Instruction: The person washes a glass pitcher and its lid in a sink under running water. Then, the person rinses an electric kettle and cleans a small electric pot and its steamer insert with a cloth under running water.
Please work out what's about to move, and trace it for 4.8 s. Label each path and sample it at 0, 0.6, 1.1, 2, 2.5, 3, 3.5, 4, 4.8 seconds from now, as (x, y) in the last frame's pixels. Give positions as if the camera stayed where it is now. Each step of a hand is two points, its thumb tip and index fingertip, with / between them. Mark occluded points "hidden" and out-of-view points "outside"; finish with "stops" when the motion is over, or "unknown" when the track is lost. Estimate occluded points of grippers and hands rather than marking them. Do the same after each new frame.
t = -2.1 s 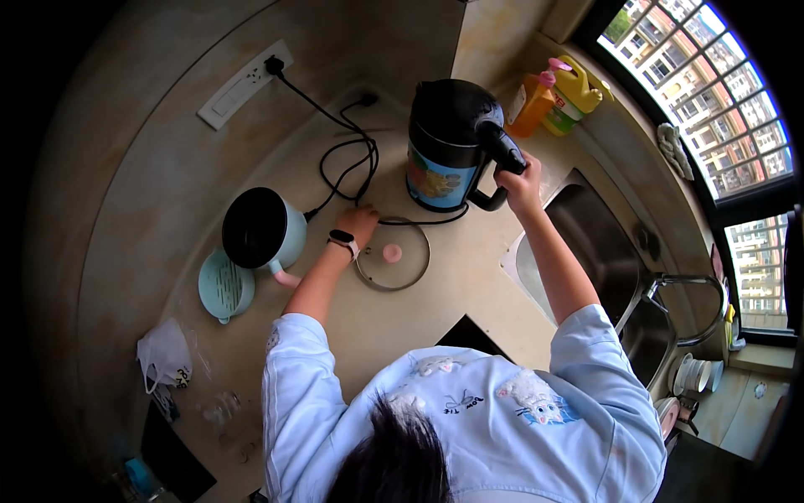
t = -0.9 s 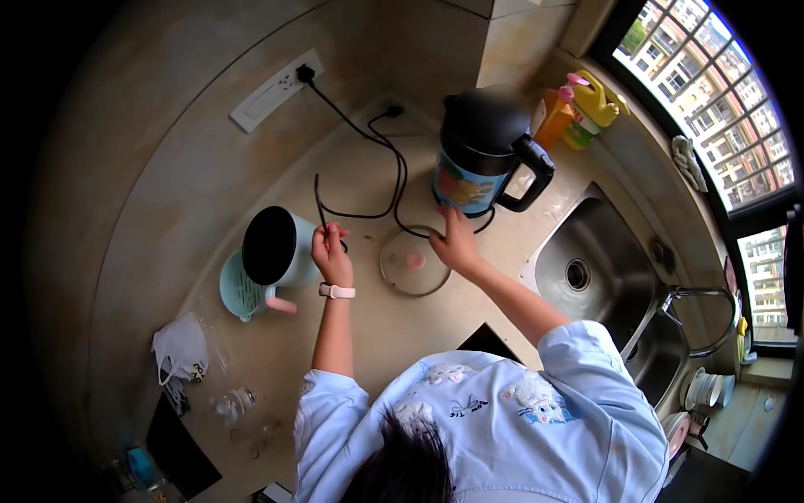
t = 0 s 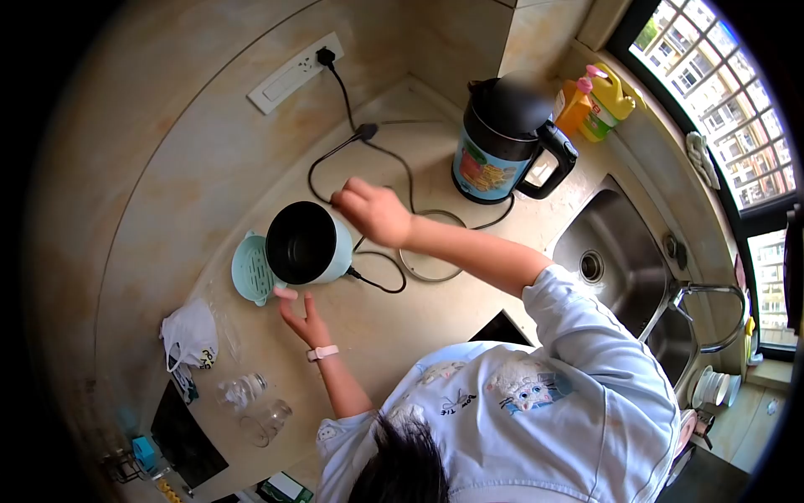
black and blue electric kettle: (501, 141) (501, 141) (501, 141) (501, 141) (496, 145) (500, 148) (499, 150) (500, 150) (507, 162)
light blue electric pot with pink handle: (309, 244) (305, 244) (301, 235) (297, 215) stops
glass lid with pink knob: (432, 255) (432, 255) (432, 255) (432, 255) (432, 255) (432, 255) (438, 243) (428, 260) (382, 292)
left hand: (305, 297)/(279, 303) (322, 278)/(291, 278) (331, 256)/(281, 271) (294, 205)/(288, 202) (427, 222)/(423, 210) (479, 239)/(480, 237) (444, 253)/(447, 239) (443, 254)/(435, 246) (385, 302)/(379, 295)
right hand: (341, 213)/(338, 204) (380, 203)/(381, 188) (519, 192)/(515, 196) (526, 198)/(532, 197) (532, 177)/(540, 176) (547, 170)/(551, 163) (554, 161)/(556, 159) (553, 162)/(556, 160) (553, 189)/(560, 187)

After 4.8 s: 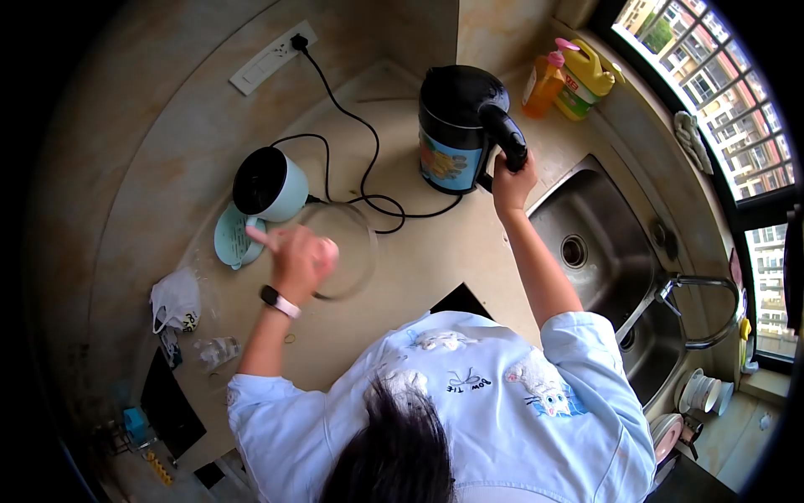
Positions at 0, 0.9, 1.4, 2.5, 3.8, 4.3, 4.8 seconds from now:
glass lid with pink knob: (329, 251) (257, 175) stops
left hand: (326, 258)/(318, 250) (260, 176)/(247, 170) (432, 214)/(433, 207) (469, 226)/(468, 188) (355, 392)/(328, 390) (299, 422)/(283, 421) (257, 325)/(232, 307)
right hand: (503, 154)/(512, 152) (524, 120)/(533, 112) (524, 119)/(531, 117) (475, 162)/(488, 146) (411, 270)/(404, 244) (292, 258)/(297, 242) (287, 312)/(287, 293)

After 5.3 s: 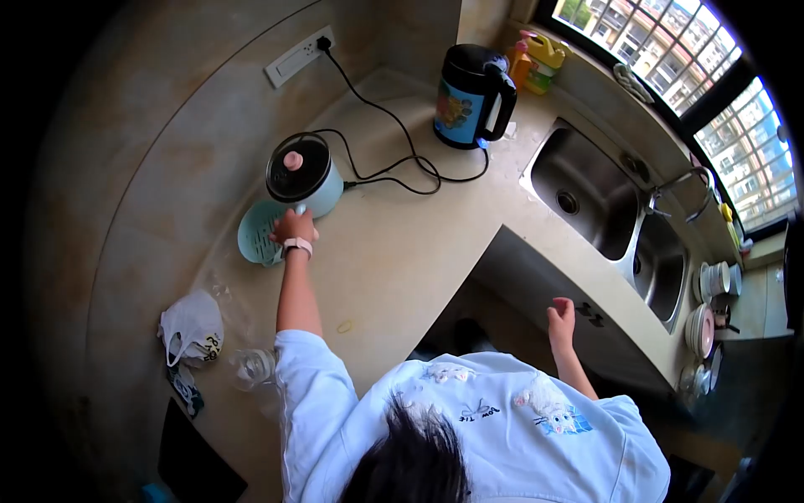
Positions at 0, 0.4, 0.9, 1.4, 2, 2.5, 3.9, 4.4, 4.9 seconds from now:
light blue electric pot with pink handle: (305, 177) (319, 249) (321, 276) (318, 272) (317, 269) (317, 269) (325, 273) (323, 272) (319, 277)
glass lid with pink knob: (297, 165) (309, 244) (312, 269) (310, 269) (310, 266) (308, 267) (305, 341) stops
black detachable pot power cord: (377, 175) (377, 175) (403, 247) (391, 222) (399, 227) (407, 233) (407, 238) (400, 234) (382, 213)
left hand: (308, 206)/(300, 213) (333, 291)/(334, 295) (331, 314)/(332, 319) (337, 313)/(336, 316) (331, 315)/(331, 318) (334, 312)/(332, 316) (304, 339)/(294, 341) (312, 306)/(332, 323) (312, 311)/(331, 324)
right hand: (550, 308)/(555, 300) (441, 261)/(434, 243) (383, 278)/(389, 274) (379, 266)/(383, 259) (365, 277)/(367, 267) (365, 276)/(369, 268) (374, 280)/(375, 269) stops

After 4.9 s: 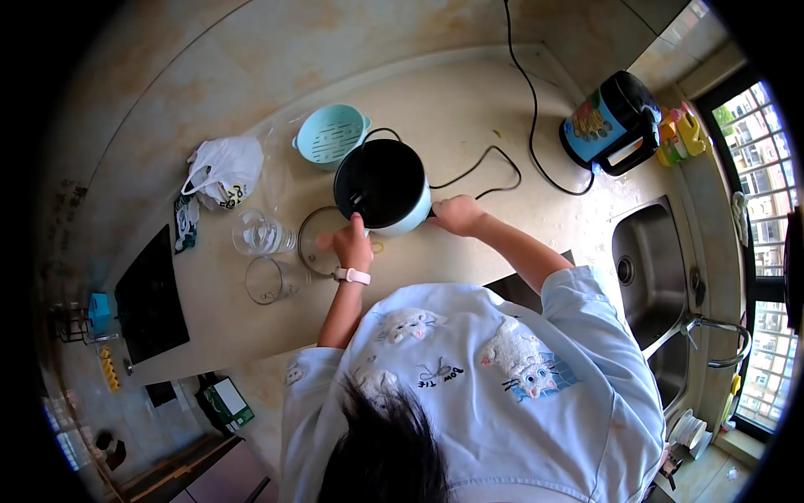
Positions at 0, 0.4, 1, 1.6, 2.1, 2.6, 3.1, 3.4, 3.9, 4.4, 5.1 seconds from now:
light blue electric pot with pink handle: (382, 187) (383, 205) (397, 213) (395, 211) (405, 215) (429, 232) (381, 207) (401, 226) (405, 224) (403, 220) (410, 236)
black detachable pot power cord: (474, 167) (491, 161) (510, 180) (512, 208) (480, 135) (458, 90) (482, 172) (492, 166) (498, 177) (502, 174) (380, 160)
left hand: (357, 215)/(367, 238) (346, 232)/(356, 249) (366, 252)/(380, 277) (358, 249)/(379, 271) (377, 258)/(392, 278) (409, 264)/(418, 282) (370, 251)/(383, 281) (381, 276)/(382, 289) (380, 275)/(383, 289) (385, 255)/(394, 290) (393, 274)/(390, 296)
right hand: (431, 222)/(443, 217) (443, 235)/(448, 227) (455, 222)/(463, 231) (461, 246)/(468, 237) (478, 215)/(491, 186) (441, 191)/(439, 182) (498, 198)/(489, 203) (487, 225)/(492, 195) (457, 241)/(458, 226) (466, 248)/(465, 240) (381, 160)/(387, 154)

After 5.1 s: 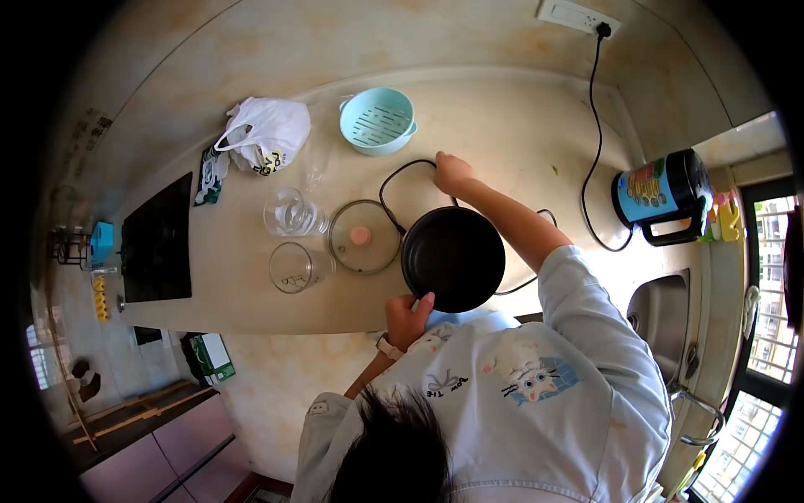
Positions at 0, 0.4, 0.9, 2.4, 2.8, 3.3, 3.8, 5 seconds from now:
light blue electric pot with pink handle: (452, 259) (462, 234) (447, 189) (504, 204) (494, 194) (502, 257) (468, 299) (485, 322)
black detachable pot power cord: (433, 165) (560, 148) (560, 148) (560, 148) (560, 148) (537, 143) (514, 179) (533, 208)
teal slotted steamer insert: (378, 121) (378, 121) (474, 84) (635, 331) (594, 272) stops
left hand: (428, 295)/(418, 315) (440, 265)/(430, 290) (419, 210)/(426, 242) (482, 236)/(469, 240) (486, 222)/(485, 243) (475, 298)/(498, 321) (453, 359)/(454, 338) (505, 300)/(488, 269)
right hand: (437, 168)/(443, 162) (416, 122)/(430, 138) (544, 110)/(548, 119) (650, 356)/(642, 364) (631, 280)/(637, 288) (557, 225)/(550, 208) (562, 290)/(566, 278) (558, 233)/(563, 215)

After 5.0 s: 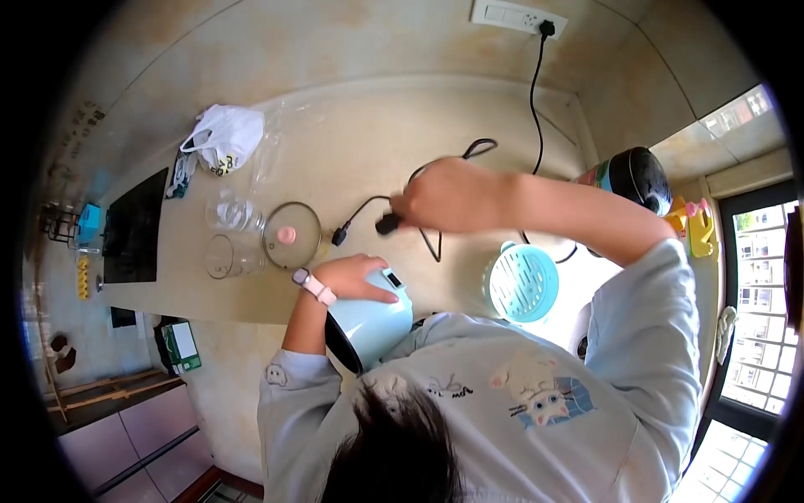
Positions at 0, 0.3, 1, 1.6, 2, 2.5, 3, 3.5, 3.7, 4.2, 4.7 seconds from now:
light blue electric pot with pink handle: (369, 319) (367, 316) (432, 359) (568, 450) (615, 420) (627, 383) (636, 352) (633, 335) (633, 350) (631, 357) (627, 349)
black detachable pot power cord: (425, 207) (422, 213) (413, 219) stops
chrome gooseneck faucet: (680, 448) (680, 448) (680, 448) (680, 448) (680, 448) (697, 429) (698, 434) (698, 434) (698, 434) (690, 419) (685, 409)
gray dishcloth: (725, 332) (725, 332) (725, 332) (725, 332) (725, 332) (725, 332) (726, 340) (673, 371) (620, 428) (621, 425) (626, 362)
left hand: (390, 300)/(384, 269) (392, 299)/(381, 265) (490, 327)/(491, 278) (532, 467)/(536, 432) (606, 407)/(585, 425) (617, 360)/(602, 380) (620, 332)/(606, 355) (621, 320)/(609, 345) (623, 335)/(606, 354) (617, 344)/(609, 361) (618, 337)/(606, 356)
right hand: (412, 226)/(423, 208) (374, 200)/(371, 184) (458, 353)/(436, 299) (575, 472)/(588, 434) (640, 498)/(639, 494) (686, 415)/(684, 420) (727, 323)/(738, 325) (673, 390)/(684, 387) (633, 431)/(652, 437) (621, 434)/(634, 436) (643, 383)/(642, 373)

